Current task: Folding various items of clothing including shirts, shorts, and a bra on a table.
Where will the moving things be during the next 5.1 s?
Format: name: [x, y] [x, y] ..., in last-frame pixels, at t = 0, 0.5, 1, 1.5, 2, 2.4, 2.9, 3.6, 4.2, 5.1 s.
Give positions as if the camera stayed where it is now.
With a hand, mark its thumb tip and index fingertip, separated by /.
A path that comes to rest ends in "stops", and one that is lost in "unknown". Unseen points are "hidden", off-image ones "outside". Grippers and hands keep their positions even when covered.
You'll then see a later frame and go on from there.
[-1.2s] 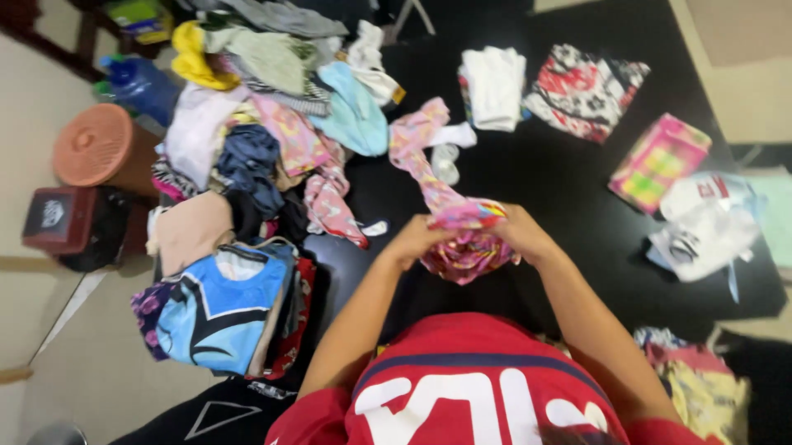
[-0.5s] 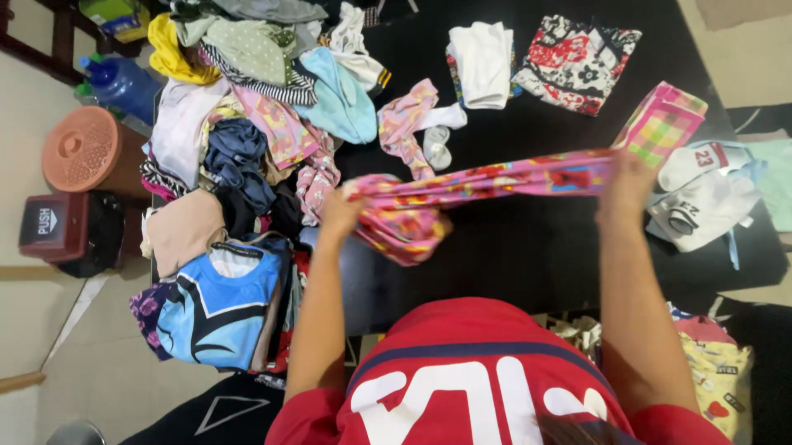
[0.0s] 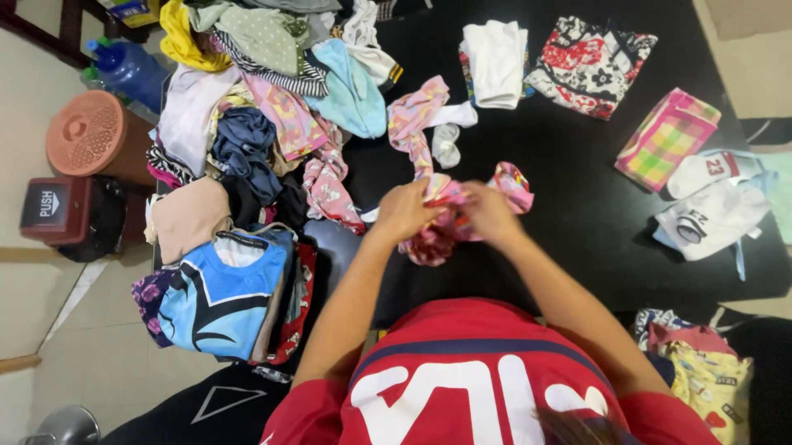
pink patterned pants: [443, 210] [455, 188] [451, 204] [457, 205] [454, 208] [451, 202] [459, 209] [461, 205] [469, 204] [470, 207]
left hand: [443, 211]/[425, 191] [383, 185]/[381, 172] [399, 193]/[404, 176] [414, 201]/[421, 189] [426, 194]/[435, 191] [421, 196]/[430, 192] [443, 210]/[443, 201] [426, 194]/[437, 184] [448, 210]/[444, 199] [444, 220]/[445, 209]
right hand: [470, 205]/[458, 189] [543, 180]/[550, 155] [467, 210]/[468, 191] [469, 201]/[466, 183] [464, 213]/[464, 199] [454, 222]/[454, 198] [469, 204]/[462, 187] [463, 212]/[466, 205] [473, 190]/[465, 184] [480, 198]/[464, 186]

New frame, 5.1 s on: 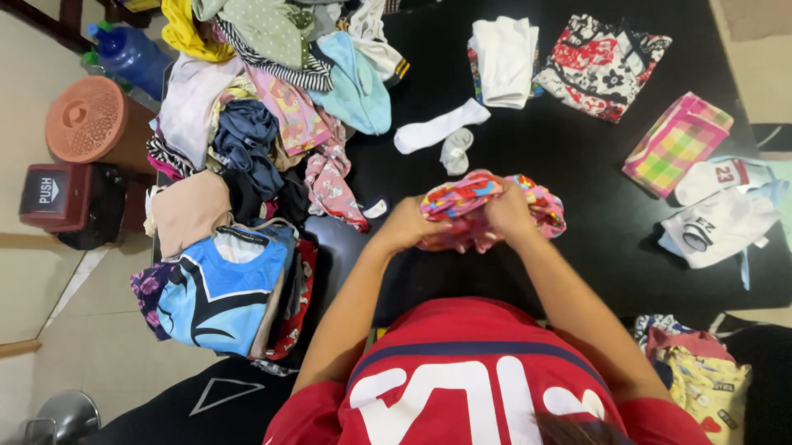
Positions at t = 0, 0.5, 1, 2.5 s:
pink patterned pants: [470, 208] [451, 205] [472, 185] [442, 208]
left hand: [444, 220]/[445, 209] [434, 187]/[447, 188] [344, 171]/[342, 174] [379, 180]/[380, 190]
right hand: [480, 198]/[465, 186] [454, 198]/[461, 188] [693, 151]/[679, 156] [480, 223]/[477, 226]

